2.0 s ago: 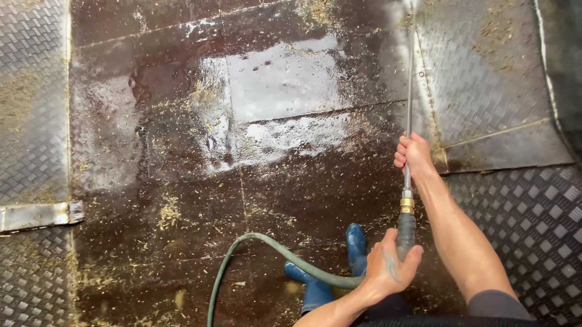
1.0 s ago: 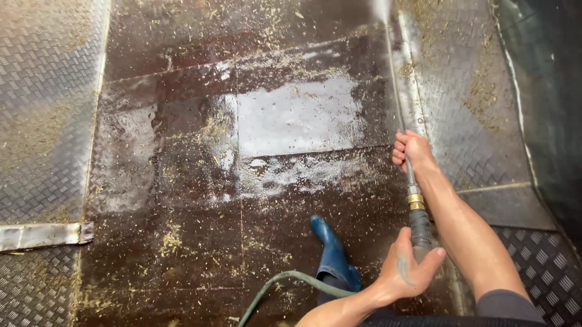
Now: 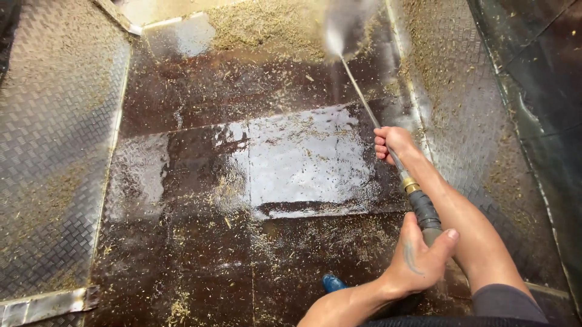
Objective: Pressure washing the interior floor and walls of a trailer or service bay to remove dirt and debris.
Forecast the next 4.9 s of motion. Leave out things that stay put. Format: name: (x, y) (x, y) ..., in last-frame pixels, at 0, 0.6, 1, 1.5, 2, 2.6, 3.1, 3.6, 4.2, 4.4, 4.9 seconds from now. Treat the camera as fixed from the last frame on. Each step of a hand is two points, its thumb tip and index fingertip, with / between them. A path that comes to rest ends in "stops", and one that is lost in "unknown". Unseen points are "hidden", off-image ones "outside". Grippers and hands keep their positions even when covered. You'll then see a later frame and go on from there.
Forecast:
pressure washer wand with green hose: (406, 177) (449, 130) (456, 58) (424, 56) (369, 126) (312, 151) (323, 117) (285, 118) (217, 124) (188, 129) (151, 112)
left hand: (450, 233)/(432, 228) (493, 183)/(472, 180) (496, 92)/(469, 101) (452, 75)/(438, 87) (391, 160)/(379, 162) (332, 186)/(318, 189) (340, 147)/(331, 153) (306, 138)/(300, 145) (208, 140)/(206, 146) (185, 144)/(180, 151) (127, 129)/(131, 132)
right hand: (376, 132)/(373, 132) (424, 86)/(429, 85) (431, 18)/(437, 20) (412, 26)/(414, 28) (356, 96)/(357, 95) (304, 116)/(298, 118) (313, 80)/(313, 82) (274, 94)/(274, 97) (223, 97)/(221, 100) (193, 110)/(188, 113) (170, 88)/(167, 90)

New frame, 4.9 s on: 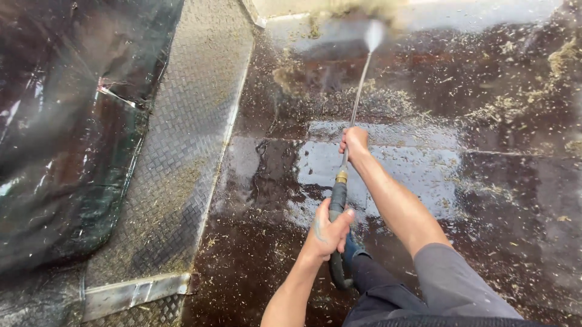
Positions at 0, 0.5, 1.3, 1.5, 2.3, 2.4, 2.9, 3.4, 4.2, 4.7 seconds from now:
pressure washer wand with green hose: (343, 170) (296, 127) (359, 198) (398, 252) outside outside outside outside outside outside
left hand: (350, 211)/(347, 210) (307, 147)/(302, 151) (349, 246)/(341, 239) (387, 311)/(375, 298) outside outside outside outside outside outside
right hand: (346, 130)/(342, 132) (293, 100)/(291, 103) (376, 148)/(377, 154) (418, 197)/(421, 204) outside outside outside outside outside outside

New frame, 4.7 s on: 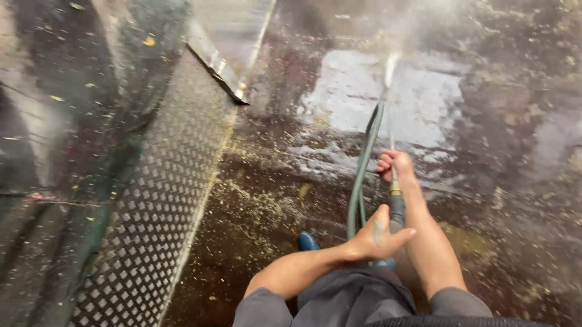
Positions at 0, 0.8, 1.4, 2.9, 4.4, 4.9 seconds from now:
pressure washer wand with green hose: (395, 184) (279, 95) outside outside outside outside
left hand: (415, 231)/(394, 219) (294, 145)/(274, 127) (278, 7)/(274, 5) outside outside outside
right hand: (384, 150)/(390, 155) (270, 47)/(269, 48) outside outside outside outside

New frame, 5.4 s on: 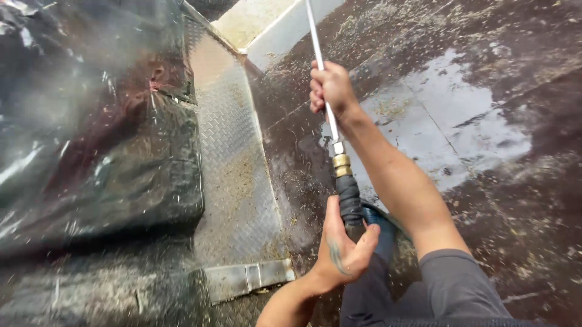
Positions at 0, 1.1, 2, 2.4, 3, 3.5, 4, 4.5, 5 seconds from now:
pressure washer wand with green hose: (338, 150) outside outside outside outside outside outside outside outside
left hand: (372, 223)/(357, 215) outside outside outside outside outside outside outside outside
right hand: (314, 71)/(308, 68) outside outside outside outside outside outside outside outside

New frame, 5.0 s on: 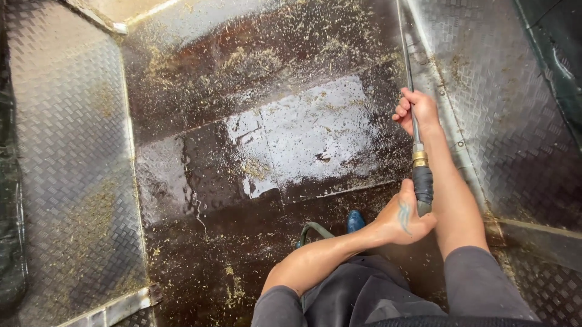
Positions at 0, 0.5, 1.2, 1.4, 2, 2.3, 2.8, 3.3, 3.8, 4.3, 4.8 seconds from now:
pressure washer wand with green hose: (418, 149) (369, 218) (253, 213) (271, 203) (360, 145) (339, 137) (312, 126) (351, 75) (277, 70) (144, 120) (74, 129)
left hand: (426, 214)/(418, 196) (365, 289)/(352, 271) (283, 257)/(271, 249) (293, 256)/(282, 245) (361, 201)/(350, 192) (352, 193)/(344, 182) (338, 179)/(330, 171) (360, 133)/(352, 127) (266, 119)/(263, 116) (116, 141)/(118, 145) (58, 141)/(59, 143)
right hand: (405, 88)/(409, 94) (372, 164)/(368, 157) (225, 181)/(228, 184) (248, 162)/(249, 165) (362, 104)/(361, 104) (327, 91)/(326, 94) (284, 87)/(288, 89) (344, 31)/(344, 32) (280, 30)/(279, 33) (149, 101)/(150, 103) (79, 111)/(80, 114)

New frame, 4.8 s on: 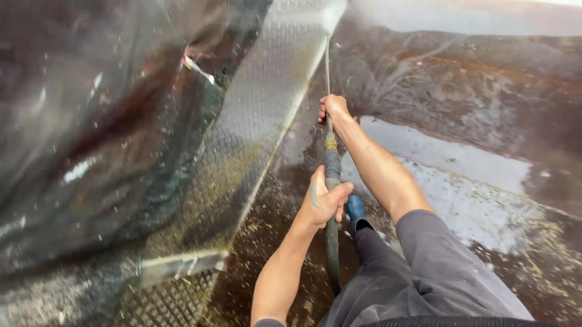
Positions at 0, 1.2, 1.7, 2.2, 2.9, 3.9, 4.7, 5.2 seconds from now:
pressure washer wand with green hose: (330, 138) (264, 126) (281, 130) (291, 77) outside outside outside outside
left hand: (349, 184)/(342, 179) (247, 164)/(246, 156) (247, 170)/(251, 160) (279, 116)/(278, 108) outside outside outside outside
right hand: (322, 100)/(320, 103) (281, 92)/(278, 94) (313, 99)/(311, 99) (304, 46)/(303, 46) outside outside outside outside

